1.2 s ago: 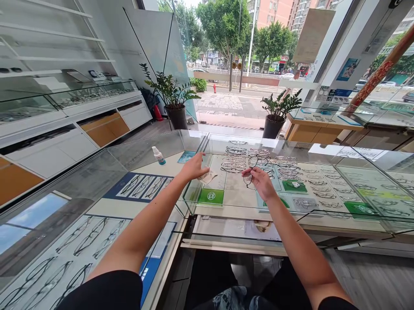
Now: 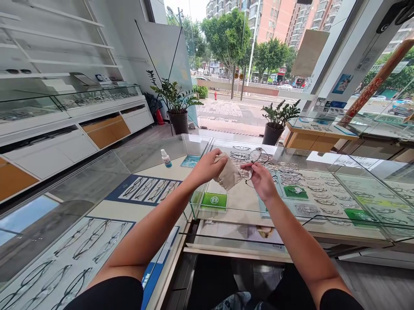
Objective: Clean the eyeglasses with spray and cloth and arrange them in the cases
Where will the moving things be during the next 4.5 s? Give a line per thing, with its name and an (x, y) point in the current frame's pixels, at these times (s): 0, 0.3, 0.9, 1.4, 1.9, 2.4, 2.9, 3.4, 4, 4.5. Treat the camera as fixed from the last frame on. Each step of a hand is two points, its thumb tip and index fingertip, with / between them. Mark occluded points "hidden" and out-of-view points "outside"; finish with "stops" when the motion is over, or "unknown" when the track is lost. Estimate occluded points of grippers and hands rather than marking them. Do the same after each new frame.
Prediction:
beige cleaning cloth: (228, 174) (226, 168) (224, 156) (227, 158) (230, 163) (231, 161) (233, 164) (245, 137) (264, 121) (268, 124)
round thin-rimmed eyeglasses: (252, 164) (244, 157) (241, 148) (232, 145) (232, 147) (238, 146) (236, 147) (242, 126) (265, 113) (268, 116)
left hand: (228, 158)/(221, 162) (227, 152)/(220, 158) (218, 140)/(222, 154) (230, 152)/(232, 159) (232, 157)/(235, 168) (232, 153)/(235, 161) (231, 155)/(238, 164) (241, 132)/(244, 145) (271, 121)/(264, 125) (271, 124)/(262, 136)
right hand: (251, 165)/(247, 166) (242, 157)/(238, 158) (239, 148)/(235, 149) (228, 149)/(227, 152) (232, 150)/(228, 151) (239, 148)/(236, 150) (236, 150)/(232, 154) (243, 128)/(240, 132) (265, 114)/(260, 120) (271, 114)/(261, 121)

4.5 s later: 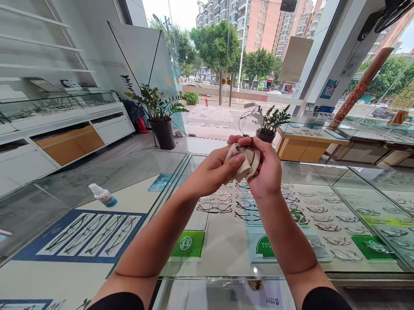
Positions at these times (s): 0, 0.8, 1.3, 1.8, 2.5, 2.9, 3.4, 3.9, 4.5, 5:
beige cleaning cloth: (244, 162) (241, 157) (234, 159) (239, 161) (241, 157) (234, 158) (224, 145) stops
round thin-rimmed eyeglasses: (248, 137) (244, 134) (241, 138) (244, 138) (247, 134) (241, 137) (251, 131) (236, 144) (229, 148) (230, 149)
left hand: (252, 156)/(241, 170) (248, 155)/(239, 163) (239, 141)/(228, 163) (253, 161)/(242, 161) (253, 161)/(244, 157) (238, 142)/(232, 157) (217, 125)/(225, 145) (211, 124)/(220, 148) (225, 132)/(220, 148) (233, 142)/(227, 146)
right hand: (253, 135)/(237, 145) (248, 134)/(237, 138) (243, 140)/(231, 140) (248, 139)/(237, 145) (252, 136)/(241, 139) (241, 139)/(228, 142) (258, 128)/(251, 141) (239, 140)/(235, 153) (230, 148)/(226, 161) (229, 148)/(228, 157)

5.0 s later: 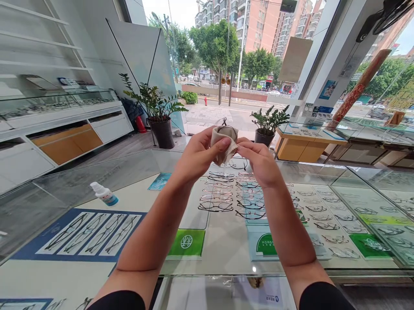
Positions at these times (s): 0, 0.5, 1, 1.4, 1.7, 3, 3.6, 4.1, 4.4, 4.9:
left hand: (236, 140)/(230, 144) (235, 139)/(229, 135) (235, 141)/(229, 140) (237, 146)/(234, 142) (238, 143)/(235, 141) (229, 133)/(229, 140) (233, 137)/(233, 138) (231, 134)/(234, 147) (235, 134)/(229, 146) (237, 145)/(232, 139)
right hand: (232, 146)/(231, 156) (236, 143)/(230, 150) (232, 146)/(226, 156) (232, 145)/(224, 152) (230, 149)/(223, 154) (239, 145)/(238, 148) (229, 149)/(227, 155) (230, 153)/(219, 152) (225, 157)/(216, 156) (229, 152)/(222, 154)

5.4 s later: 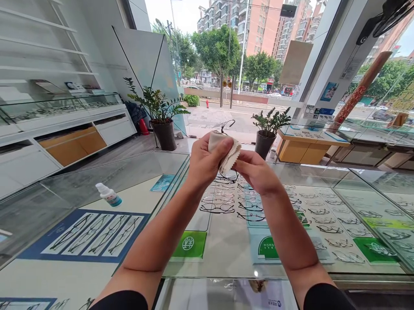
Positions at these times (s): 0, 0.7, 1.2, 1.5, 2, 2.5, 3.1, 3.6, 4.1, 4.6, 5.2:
beige cleaning cloth: (225, 151) (224, 148) (224, 145) (221, 145) (215, 138) (193, 141) (216, 155) (214, 154) (199, 143) (199, 144) (203, 146)
round thin-rimmed eyeglasses: (230, 156) (232, 154) (233, 149) (228, 151) (237, 145) (246, 145) (249, 152) (250, 148) (239, 130) (244, 131) (245, 134)
left hand: (235, 137)/(230, 146) (237, 146)/(231, 146) (227, 131)/(232, 143) (232, 136)/(226, 144) (215, 119)/(224, 131) (213, 132)/(204, 149) (242, 162)/(241, 131) (242, 159)/(231, 132) (231, 146)/(213, 121) (232, 148)/(223, 119) (234, 148)/(226, 123)
right hand: (227, 161)/(222, 165) (230, 158)/(225, 158) (229, 150)/(228, 158) (223, 156)/(219, 154) (240, 143)/(239, 154) (250, 142)/(249, 154) (250, 152)/(252, 166) (265, 143)/(257, 143) (255, 147)/(263, 127) (258, 146)/(265, 125) (259, 147)/(262, 130)

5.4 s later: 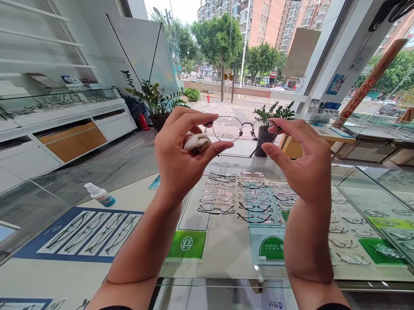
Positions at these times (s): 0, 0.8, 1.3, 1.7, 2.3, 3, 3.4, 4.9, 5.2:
beige cleaning cloth: (197, 143) (202, 145) (204, 147) (205, 148) (206, 148) (193, 137) (198, 144) (194, 143) (192, 145)
round thin-rimmed eyeglasses: (246, 128) (249, 129) (250, 130) (250, 131) (251, 131) (243, 126) (246, 129) (240, 120) (240, 123)
left hand: (239, 151)/(225, 115) (240, 151)/(226, 115) (243, 151)/(224, 123) (243, 151)/(226, 126) (245, 154)/(228, 124) (232, 142)/(218, 119) (240, 146)/(223, 122) (230, 148)/(206, 109) (229, 144)/(200, 107)
right hand: (262, 143)/(263, 124) (263, 143)/(265, 121) (264, 143)/(263, 120) (264, 144)/(262, 122) (264, 143)/(262, 121) (258, 141)/(261, 119) (261, 143)/(260, 121) (261, 138)/(273, 97) (284, 132)/(278, 109)

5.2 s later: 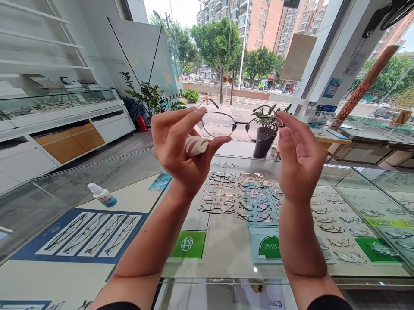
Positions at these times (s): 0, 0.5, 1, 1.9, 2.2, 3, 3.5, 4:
beige cleaning cloth: (197, 146) (194, 140) (197, 147) (201, 143) (204, 142) (206, 140) (214, 150) (200, 143)
round thin-rimmed eyeglasses: (241, 126) (239, 124) (245, 127) (244, 128) (246, 127) (243, 129) (247, 145) (254, 134)
left hand: (231, 146)/(204, 111) (221, 136)/(204, 106) (236, 148)/(210, 112) (232, 138)/(215, 104) (232, 137)/(219, 106) (236, 140)/(219, 105) (243, 155)/(235, 120) (230, 131)/(224, 134)
right hand: (281, 134)/(276, 113) (289, 132)/(278, 122) (286, 128)/(272, 123) (288, 137)/(270, 116) (287, 135)/(271, 116) (275, 133)/(267, 122) (251, 148)/(247, 150) (257, 138)/(253, 141)

